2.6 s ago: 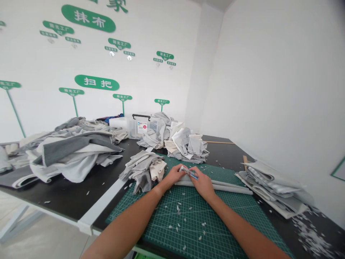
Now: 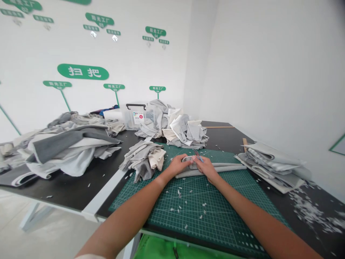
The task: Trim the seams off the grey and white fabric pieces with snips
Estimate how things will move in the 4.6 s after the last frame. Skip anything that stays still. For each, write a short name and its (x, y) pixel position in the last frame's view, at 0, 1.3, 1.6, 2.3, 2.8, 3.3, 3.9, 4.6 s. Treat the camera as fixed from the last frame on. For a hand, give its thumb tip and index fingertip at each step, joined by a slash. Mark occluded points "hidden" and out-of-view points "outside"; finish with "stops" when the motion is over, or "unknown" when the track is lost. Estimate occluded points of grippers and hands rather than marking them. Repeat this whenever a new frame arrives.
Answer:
grey fabric strip: (212, 168) (206, 169) (205, 170) (206, 169) (204, 168) stops

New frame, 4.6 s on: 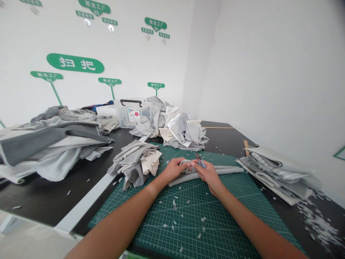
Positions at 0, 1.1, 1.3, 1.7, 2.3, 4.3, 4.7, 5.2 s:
blue thread snips: (201, 161) hidden hidden hidden hidden hidden (209, 156) (204, 163)
left hand: (190, 164)/(189, 169) (188, 161)/(189, 164) (188, 161)/(188, 164) (189, 162)/(188, 165) (189, 162)/(189, 165) (178, 157)/(181, 156) (177, 161)/(183, 162) (171, 160)/(175, 161)
right hand: (192, 162)/(191, 163) (192, 163)/(192, 172) (192, 164)/(191, 172) (191, 164)/(190, 171) (192, 164)/(190, 172) (201, 158)/(203, 168) (205, 156)/(210, 164) (204, 165)/(206, 167)

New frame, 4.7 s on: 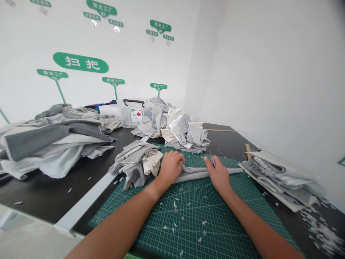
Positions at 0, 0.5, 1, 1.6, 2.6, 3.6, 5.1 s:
grey fabric strip: (202, 173) (200, 172) (201, 181) (207, 179) (206, 180) (202, 177) (199, 178)
blue thread snips: (211, 158) (206, 165) (217, 177) (215, 172) (220, 171) (234, 173) (241, 164)
left hand: (178, 162)/(184, 164) (173, 161)/(177, 162) (170, 160)/(173, 162) (191, 175)/(196, 175) unknown
right hand: (206, 158)/(211, 166) (206, 168)/(208, 170) (214, 178)/(219, 182) (217, 176)/(217, 176) (225, 175)/(223, 177) (229, 176)/(230, 175) (229, 168)/(238, 171)

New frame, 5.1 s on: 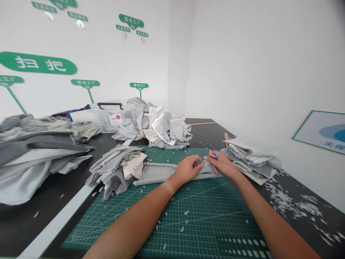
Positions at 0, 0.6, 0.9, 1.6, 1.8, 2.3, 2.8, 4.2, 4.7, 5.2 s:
blue thread snips: (215, 153) (212, 153) (212, 153) (211, 153) (207, 156) hidden hidden hidden hidden hidden
left hand: (203, 166)/(203, 163) (199, 161)/(198, 164) (198, 159)/(198, 162) (196, 157)/(197, 162) stops
right hand: (205, 158)/(213, 159) (203, 161)/(211, 159) (204, 158)/(211, 160) (204, 154)/(210, 159) (202, 155)/(206, 159) (200, 158)/(202, 161) (202, 157)/(205, 163) (200, 158)/(202, 164) (199, 158)/(201, 164) (200, 156)/(199, 164)

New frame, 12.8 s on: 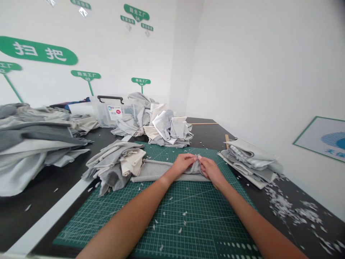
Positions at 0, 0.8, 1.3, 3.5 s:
grey fabric strip: (174, 170) (174, 172) (174, 171) (200, 137)
blue thread snips: hidden hidden (204, 163) (276, 122)
left hand: (198, 158)/(198, 160) (197, 159)/(197, 163) (198, 158)/(198, 161) (158, 108)/(157, 117)
right hand: (200, 156)/(202, 165) (197, 158)/(202, 169) (201, 154)/(201, 163) (261, 120)/(259, 128)

